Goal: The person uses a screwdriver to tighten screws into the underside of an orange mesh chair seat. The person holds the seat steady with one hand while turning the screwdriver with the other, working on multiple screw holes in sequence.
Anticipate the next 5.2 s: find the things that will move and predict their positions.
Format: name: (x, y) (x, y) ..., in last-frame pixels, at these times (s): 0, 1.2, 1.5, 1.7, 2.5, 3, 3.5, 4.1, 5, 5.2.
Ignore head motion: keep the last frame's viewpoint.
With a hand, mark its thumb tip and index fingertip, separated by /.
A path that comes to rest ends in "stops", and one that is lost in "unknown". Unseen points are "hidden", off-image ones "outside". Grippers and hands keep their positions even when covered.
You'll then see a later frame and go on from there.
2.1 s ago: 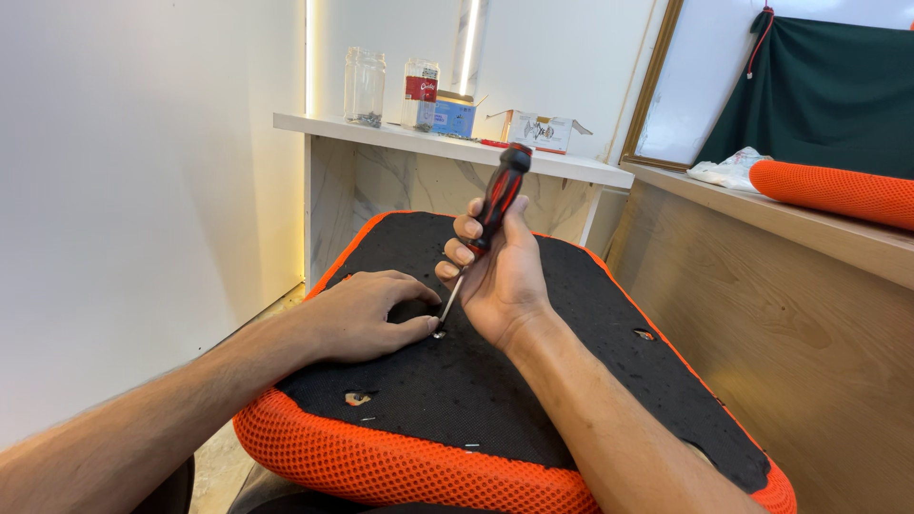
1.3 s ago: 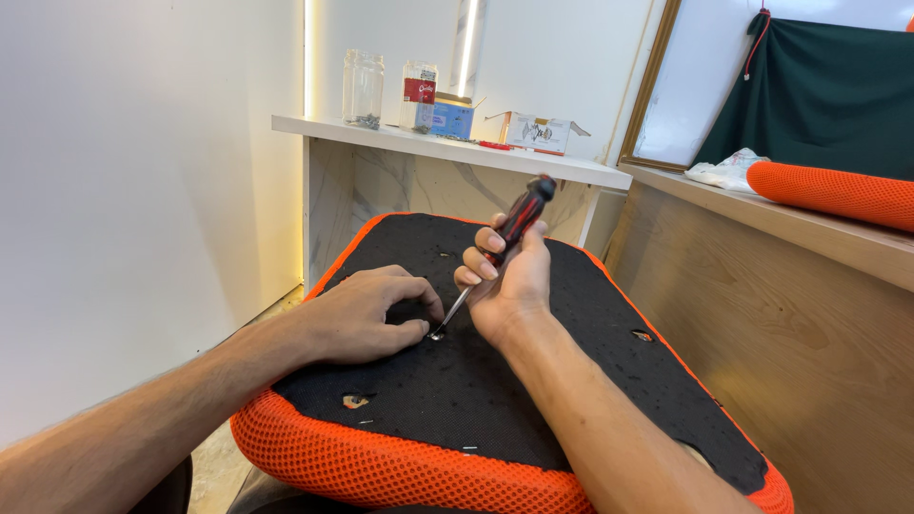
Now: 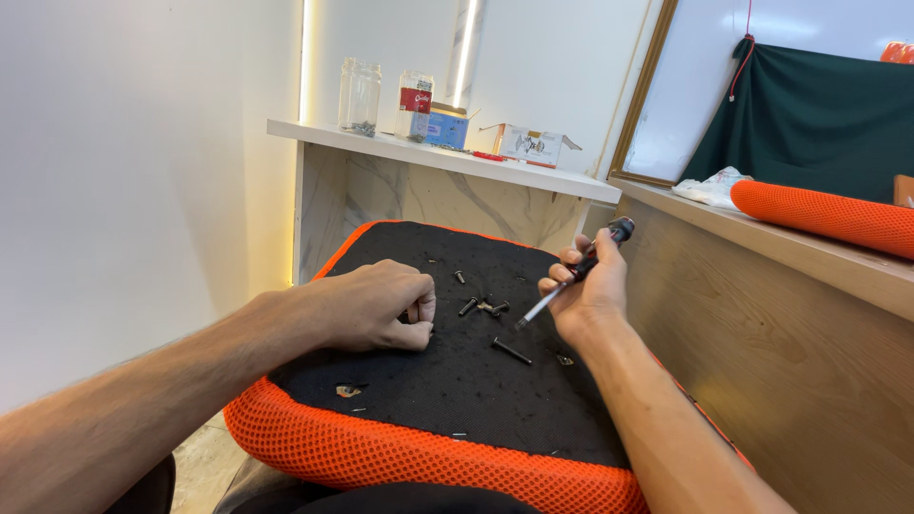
red and black screwdriver: (580, 267) (624, 318) (644, 318) (634, 306) (636, 285) (635, 283) (633, 269) (611, 251) (624, 262) (612, 261)
short silver screw: (430, 330) (439, 306) (421, 312) stops
left hand: (423, 335)/(413, 326) (440, 320)/(443, 302) (532, 388)/(537, 347) (585, 406)/(581, 365) (565, 388)/(546, 372) (562, 386)/(552, 370) (560, 384)/(551, 376) (549, 388)/(546, 358) (549, 389)/(543, 357) (530, 354)/(523, 327)
right hand: (606, 227)/(583, 241) (660, 295)/(634, 302) (694, 301)/(654, 299) (673, 291)/(635, 291) (654, 268)/(646, 267) (657, 260)/(641, 263) (648, 249)/(624, 247) (615, 240)/(588, 243) (623, 254)/(600, 267) (622, 252)/(590, 259)

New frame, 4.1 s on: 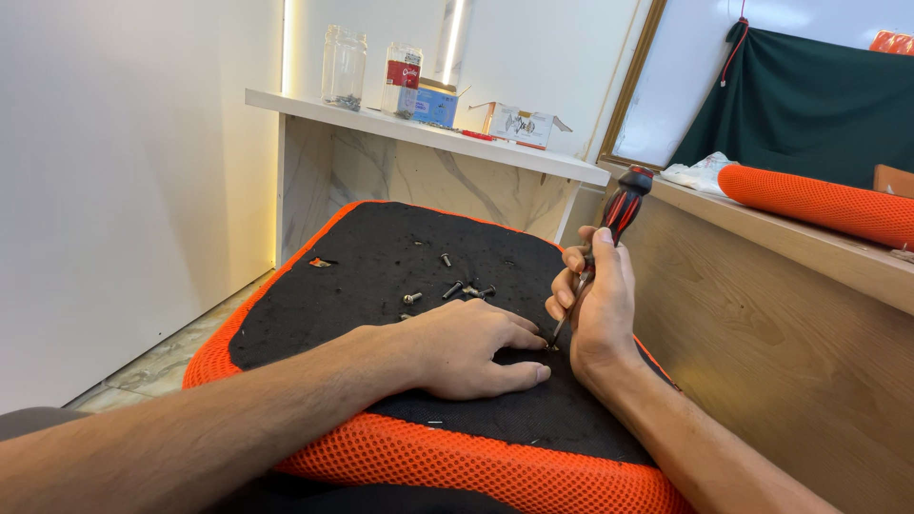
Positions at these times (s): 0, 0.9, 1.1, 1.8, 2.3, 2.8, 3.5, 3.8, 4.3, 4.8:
red and black screwdriver: (604, 241) (617, 252) (605, 251) (599, 252) (610, 293) (622, 298) (647, 251) (687, 254) (635, 250) (619, 246)
short black screw: (486, 291) (486, 291) (486, 291) (486, 291) (556, 328) (574, 311) (564, 327) (559, 334) (551, 346) (551, 346)
left hand: (539, 377)/(536, 347) (540, 379)/(533, 346) (521, 343)/(514, 316) (445, 295)/(441, 268) (558, 364)/(549, 352) (556, 342)/(547, 339) (543, 351)/(552, 335) (544, 348)/(535, 326) stops
right hand: (609, 229)/(581, 233) (616, 244)/(592, 257) (615, 242)/(582, 249) (591, 243)/(579, 260) (638, 275)/(599, 278) (643, 286)/(608, 283) (643, 242)/(616, 250) (681, 244)/(650, 256) (627, 246)/(604, 264) (605, 249)/(589, 264)

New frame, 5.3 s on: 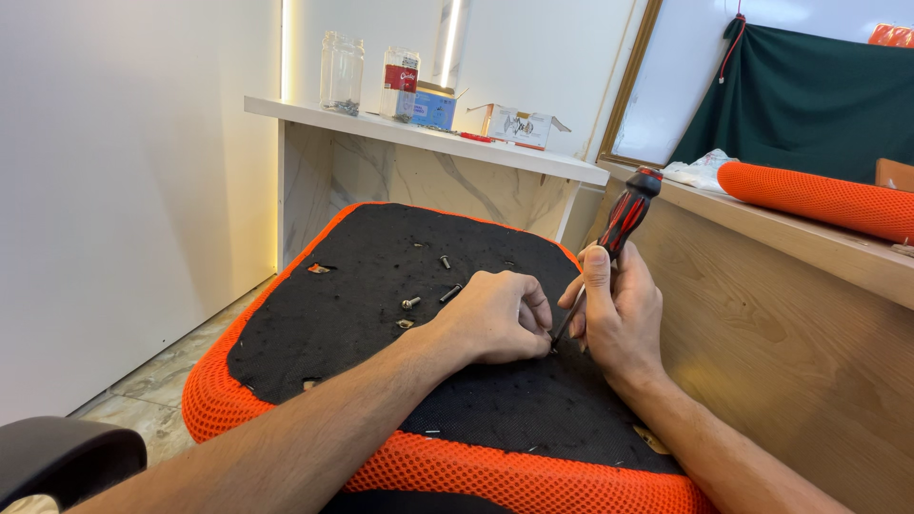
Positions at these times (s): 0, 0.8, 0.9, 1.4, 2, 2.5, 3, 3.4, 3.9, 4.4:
red and black screwdriver: (610, 243) (606, 235) (610, 237) (590, 231) stops
left hand: (545, 348)/(538, 329) (558, 349)/(547, 334) (558, 348)/(549, 335) (556, 348)/(548, 334) (558, 347)/(548, 335) (556, 350)/(547, 333) (558, 352)/(549, 337) stops
right hand: (595, 247)/(586, 267) (584, 237)/(650, 153) (593, 220)/(640, 144) (576, 225)/(597, 158) (560, 243)/(592, 163) (573, 246)/(606, 172) (562, 244)/(587, 158) (565, 242)/(590, 155) (560, 219)/(576, 148) (568, 251)/(600, 166)

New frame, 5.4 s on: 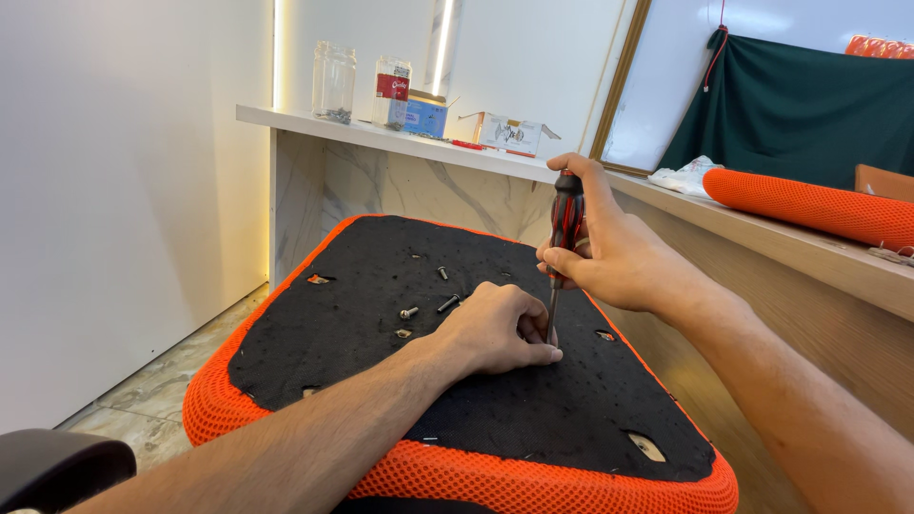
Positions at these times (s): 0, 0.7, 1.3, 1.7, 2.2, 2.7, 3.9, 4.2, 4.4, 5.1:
red and black screwdriver: (563, 240) (574, 244) (576, 242) (573, 243) (578, 243) (577, 244) (573, 242) (568, 238) (584, 241) (567, 241)
right hand: (533, 251)/(543, 159) (548, 257)/(577, 165) (550, 259)/(566, 164) (560, 264)/(567, 163) (561, 259)/(593, 175) (561, 257)/(602, 170) (548, 257)/(588, 168) (545, 254)/(582, 175) (571, 234)/(611, 165) (544, 234)/(571, 170)

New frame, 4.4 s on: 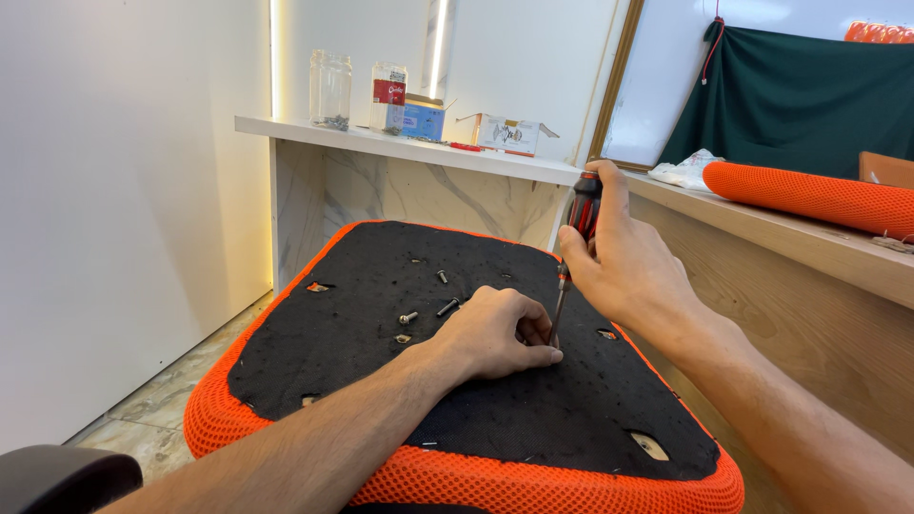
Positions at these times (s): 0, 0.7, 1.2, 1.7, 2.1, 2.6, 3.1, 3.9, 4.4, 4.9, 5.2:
red and black screwdriver: (577, 237) (561, 238) (575, 241) (584, 246) (583, 245) (597, 249) (600, 249) (594, 247) stops
left hand: (554, 358)/(544, 345) (554, 359)/(547, 352) (555, 361)/(544, 351) (552, 363)/(543, 353) (552, 359)/(546, 347) (538, 356)/(548, 327) (527, 345)/(541, 330) stops
right hand: (564, 231)/(601, 160) (537, 232)/(561, 167) (553, 247)/(576, 166) (565, 252)/(582, 176) (566, 256)/(580, 175) (572, 252)/(614, 185) (577, 242)/(618, 177) (571, 242)/(604, 169) (571, 246)/(601, 165) (568, 251)/(613, 177) (574, 260)/(607, 170)

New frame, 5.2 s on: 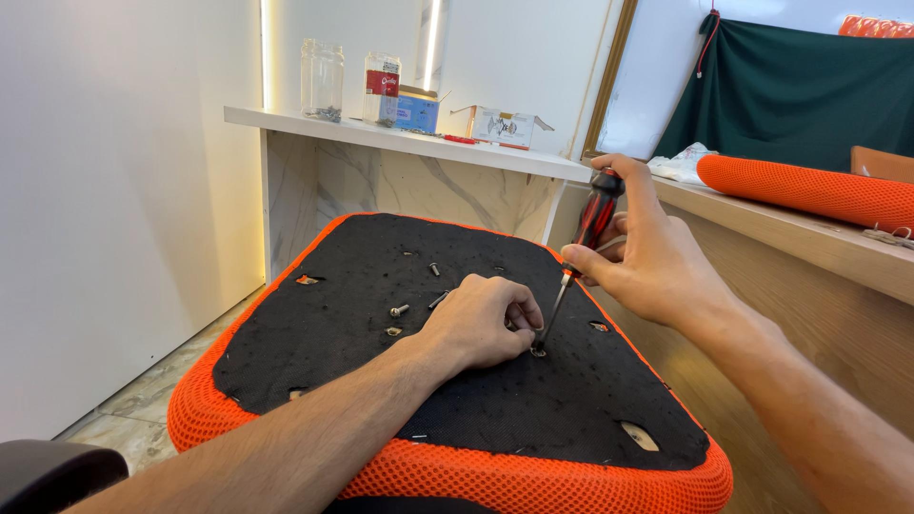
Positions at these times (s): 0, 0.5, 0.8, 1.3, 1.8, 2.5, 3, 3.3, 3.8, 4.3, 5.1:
right hand: (567, 254)/(602, 163) (567, 246)/(606, 162) (559, 255)/(603, 170) (558, 232)/(603, 153) (565, 255)/(596, 164) (565, 246)/(593, 154) (564, 260)/(603, 175) (571, 255)/(606, 168) (554, 249)/(586, 161) (556, 241)/(581, 146) (560, 237)/(592, 151)

